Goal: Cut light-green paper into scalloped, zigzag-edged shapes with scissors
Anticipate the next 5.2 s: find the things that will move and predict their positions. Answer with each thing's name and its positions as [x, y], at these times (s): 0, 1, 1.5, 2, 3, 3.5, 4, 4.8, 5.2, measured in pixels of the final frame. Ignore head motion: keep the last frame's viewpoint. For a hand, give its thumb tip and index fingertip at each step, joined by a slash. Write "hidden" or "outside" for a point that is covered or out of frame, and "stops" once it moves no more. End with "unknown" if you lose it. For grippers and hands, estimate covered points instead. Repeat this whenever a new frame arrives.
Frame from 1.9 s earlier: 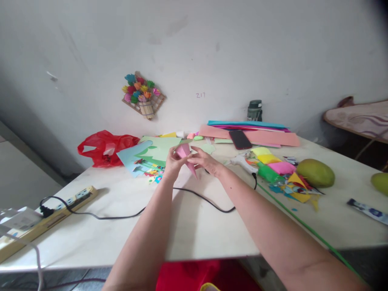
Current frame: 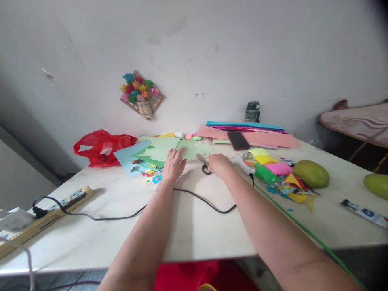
black-handled scissors: [204, 163] [209, 147] [208, 145] [206, 146] [194, 161] stops
light-green scalloped paper piece: [187, 150] [182, 153] [194, 153] [187, 152] [168, 153] [170, 153] [173, 153] stops
left hand: [185, 159]/[185, 148] [181, 151]/[172, 142] [187, 150]/[184, 146] [188, 153]/[187, 152] [176, 153]/[174, 152] stops
right hand: [211, 167]/[210, 162] [202, 147]/[205, 144] [199, 148]/[205, 145] [198, 150]/[203, 145] [191, 159]/[193, 166] [190, 161]/[194, 167] stops

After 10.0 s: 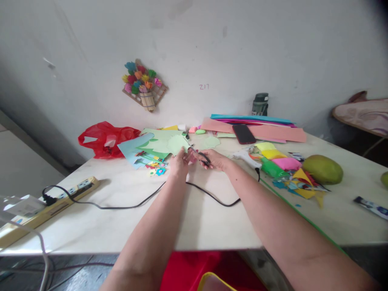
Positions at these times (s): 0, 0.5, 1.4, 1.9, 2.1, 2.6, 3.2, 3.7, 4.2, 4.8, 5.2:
black-handled scissors: [199, 154] [200, 154] [203, 148] [208, 141] [206, 142] [201, 152] stops
light-green scalloped paper piece: [178, 144] [179, 144] [181, 145] [191, 143] [189, 143] [179, 142] stops
left hand: [185, 147]/[181, 148] [185, 148]/[181, 147] [185, 149]/[182, 150] [194, 150]/[190, 149] [195, 149]/[194, 149] [185, 147]/[185, 148] [187, 148]/[186, 148] stops
right hand: [194, 154]/[197, 161] [194, 154]/[197, 161] [197, 152]/[199, 151] [200, 146]/[204, 140] [197, 147]/[202, 141] [197, 156]/[202, 160] [196, 156]/[200, 161] [195, 155]/[198, 159] [195, 155]/[198, 160] [196, 154]/[199, 160] [198, 155]/[201, 162]

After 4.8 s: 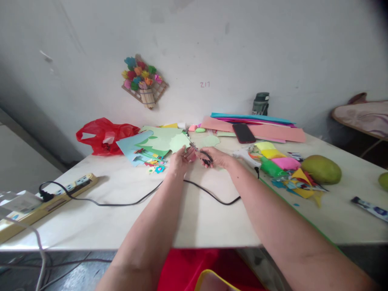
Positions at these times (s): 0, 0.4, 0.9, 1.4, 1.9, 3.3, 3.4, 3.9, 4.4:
right hand: [195, 152]/[199, 158] [198, 153]/[201, 160] [198, 151]/[201, 159] [197, 152]/[201, 158] [196, 153]/[201, 158] [199, 161]/[204, 165] [200, 160]/[205, 163] [199, 154]/[202, 160] [198, 153]/[202, 160]

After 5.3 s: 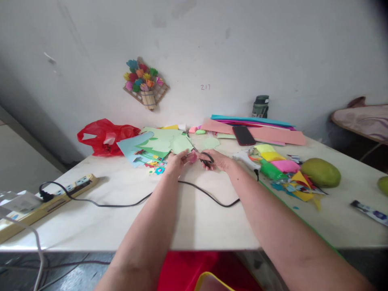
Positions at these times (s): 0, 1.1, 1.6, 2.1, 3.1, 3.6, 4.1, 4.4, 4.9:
black-handled scissors: [200, 154] [200, 154] [200, 155] [203, 152] [206, 144] [201, 151] stops
left hand: [189, 151]/[186, 148] [189, 151]/[186, 147] [188, 151]/[186, 147] [188, 151]/[189, 151] [194, 153]/[193, 151] [188, 149]/[187, 148] stops
right hand: [196, 153]/[200, 160] [197, 152]/[200, 160] [196, 153]/[200, 160] [199, 154]/[203, 157] [199, 151]/[202, 143] [196, 156]/[199, 159] [195, 152]/[196, 160] stops

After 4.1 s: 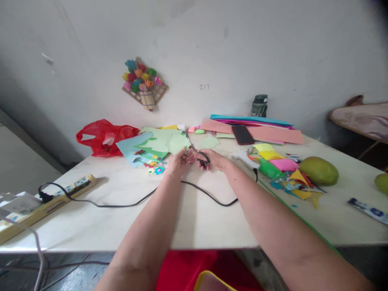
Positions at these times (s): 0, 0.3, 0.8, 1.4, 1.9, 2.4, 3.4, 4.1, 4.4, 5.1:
right hand: [194, 152]/[195, 160] [194, 151]/[195, 159] [194, 151]/[195, 159] [194, 152]/[195, 159] [194, 151]/[195, 159] [193, 152]/[195, 159] [193, 151]/[194, 159] [193, 153]/[195, 158] [193, 154]/[195, 159] [200, 163]/[203, 166]

